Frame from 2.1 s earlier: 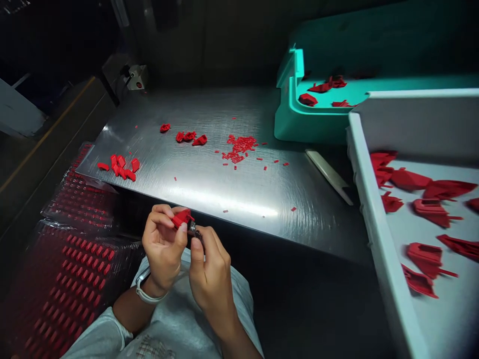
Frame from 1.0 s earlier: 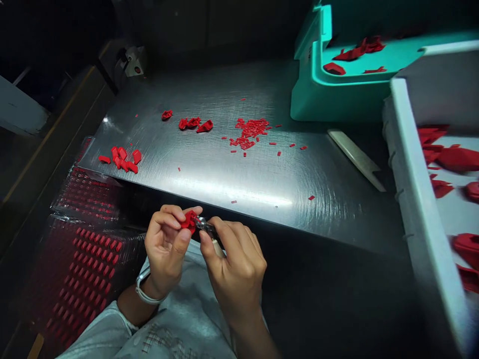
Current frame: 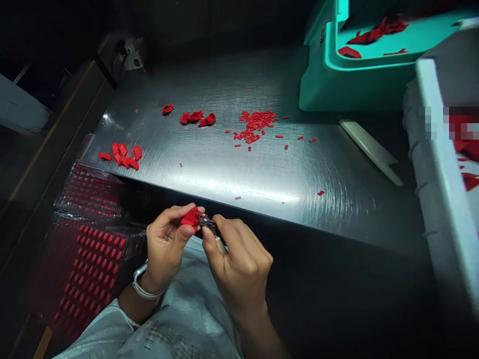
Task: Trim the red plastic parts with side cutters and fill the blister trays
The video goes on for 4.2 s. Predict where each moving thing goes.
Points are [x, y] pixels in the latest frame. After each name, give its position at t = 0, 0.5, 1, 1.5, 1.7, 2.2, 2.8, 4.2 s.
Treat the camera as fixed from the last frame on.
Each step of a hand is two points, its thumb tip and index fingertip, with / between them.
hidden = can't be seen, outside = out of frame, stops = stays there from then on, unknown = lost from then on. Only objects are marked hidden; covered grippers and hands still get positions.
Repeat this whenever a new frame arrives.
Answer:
side cutters: [211, 227] [214, 208] [241, 174] [172, 176] [169, 173] [168, 163] [174, 169] [160, 125]
red plastic part: [191, 218] [161, 177] [157, 165] [160, 170] [160, 170] hidden hidden hidden
left hand: [194, 224]/[194, 208] [165, 175]/[167, 169] [141, 163]/[153, 154] [90, 229]/[93, 227] [107, 249]/[107, 247] [113, 172]/[121, 168] [108, 170]/[117, 165] [89, 171]/[90, 168]
right hand: [205, 225]/[203, 220] [211, 192]/[201, 221] [240, 157]/[226, 193] [158, 176]/[167, 183] [160, 177]/[166, 172] [159, 168]/[166, 165] [165, 169]/[174, 169] [146, 138]/[165, 142]

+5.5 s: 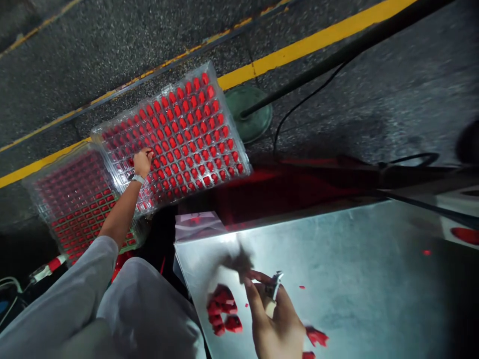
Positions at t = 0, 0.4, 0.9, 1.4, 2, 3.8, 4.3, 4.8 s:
side cutters: [273, 292] [275, 299] [274, 300] [275, 302] [275, 304] hidden [245, 298] [202, 243]
red plastic part: hidden hidden hidden hidden hidden hidden [225, 274] [186, 232]
left hand: [152, 154]/[153, 152] [148, 153]/[151, 152] [149, 154]/[153, 151] [151, 152]/[152, 150] [148, 156]/[152, 151] [150, 141]/[154, 138] [172, 176]/[176, 167] [184, 243]/[193, 233]
right hand: [246, 274]/[249, 276] [244, 277]/[249, 281] [247, 283]/[247, 284] [252, 282]/[247, 282] [250, 287]/[250, 287] unknown

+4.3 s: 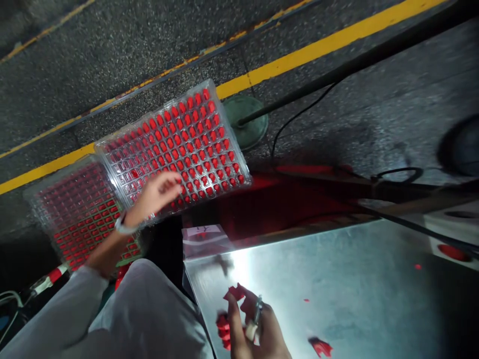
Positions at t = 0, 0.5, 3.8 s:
side cutters: [255, 318] [213, 264] [247, 273]
red plastic part: [235, 293] [196, 252] hidden
left hand: [178, 192]/[181, 183] [193, 262]/[203, 253] unknown
right hand: [230, 290]/[233, 288] [193, 252]/[198, 252] [231, 263]/[231, 261]

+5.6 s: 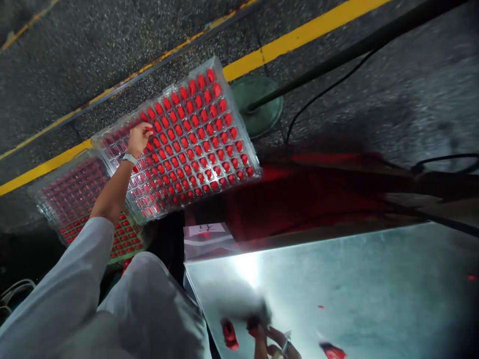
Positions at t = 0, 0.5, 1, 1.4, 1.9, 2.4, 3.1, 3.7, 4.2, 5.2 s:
side cutters: hidden hidden [249, 339] [251, 346] [256, 348] [260, 351] [232, 354] outside outside outside
red plastic part: hidden hidden [237, 321] [237, 326] [148, 177] [147, 171] hidden hidden hidden hidden
red plastic part: hidden hidden hidden hidden [243, 327] [247, 326] [218, 329] [148, 179] [153, 186] hidden
red plastic part: hidden hidden hidden hidden [232, 350] [232, 350] [232, 350] [226, 337] [233, 337] hidden
left hand: [150, 130]/[151, 129] [148, 133]/[154, 127] [192, 299]/[218, 319] [218, 328]/[223, 330] [150, 179]/[150, 174] [149, 168]/[152, 167] [221, 336]/[216, 321] [158, 177]/[155, 176] [158, 178]/[157, 177] [166, 187]/[163, 187]

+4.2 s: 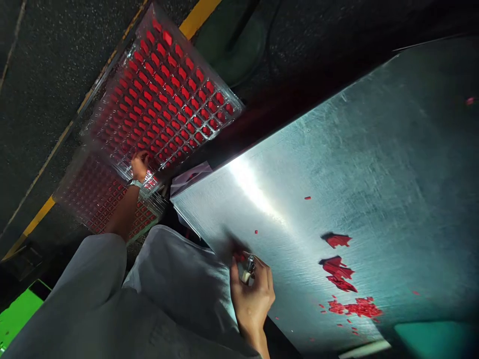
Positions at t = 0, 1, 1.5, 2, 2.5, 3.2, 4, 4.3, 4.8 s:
side cutters: [248, 269] [292, 280] [295, 282] [346, 252] outside outside outside hidden hidden
red plastic part: [338, 240] [338, 240] [338, 240] [336, 241] [365, 342] [347, 323] hidden hidden hidden
left hand: [148, 150]/[147, 150] [156, 155]/[155, 157] unknown
right hand: [234, 258]/[240, 254] [267, 260]/[271, 256] [288, 271]/[290, 269] [335, 243]/[343, 240] outside/[384, 354] outside outside unknown

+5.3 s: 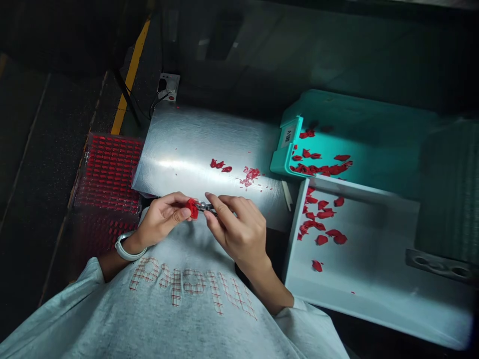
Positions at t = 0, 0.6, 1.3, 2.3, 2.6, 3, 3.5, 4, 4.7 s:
side cutters: [206, 207] [204, 208] [214, 203] [222, 163] [225, 168] [242, 171] [237, 189] stops
red plastic part: [192, 208] [201, 212] [219, 200] [166, 176] [179, 170] stops
red plastic part: [219, 166] [219, 166] [219, 166] [221, 165] [215, 169] [220, 174] [230, 175] [232, 177] [229, 179]
left hand: [192, 210]/[195, 205] [195, 209]/[193, 206] [207, 200]/[204, 200] [165, 181]/[164, 176] [202, 179]/[203, 167] [225, 176]/[219, 174] [230, 172]/[219, 176] [235, 175]/[221, 181] [235, 172]/[214, 183]
right hand: [206, 210]/[202, 196] [201, 209]/[206, 203] [214, 200]/[215, 206] [217, 166]/[222, 162] [210, 165]/[213, 170] [234, 172]/[220, 178] [239, 190]/[220, 181] [246, 190]/[222, 190] [244, 185]/[234, 211]

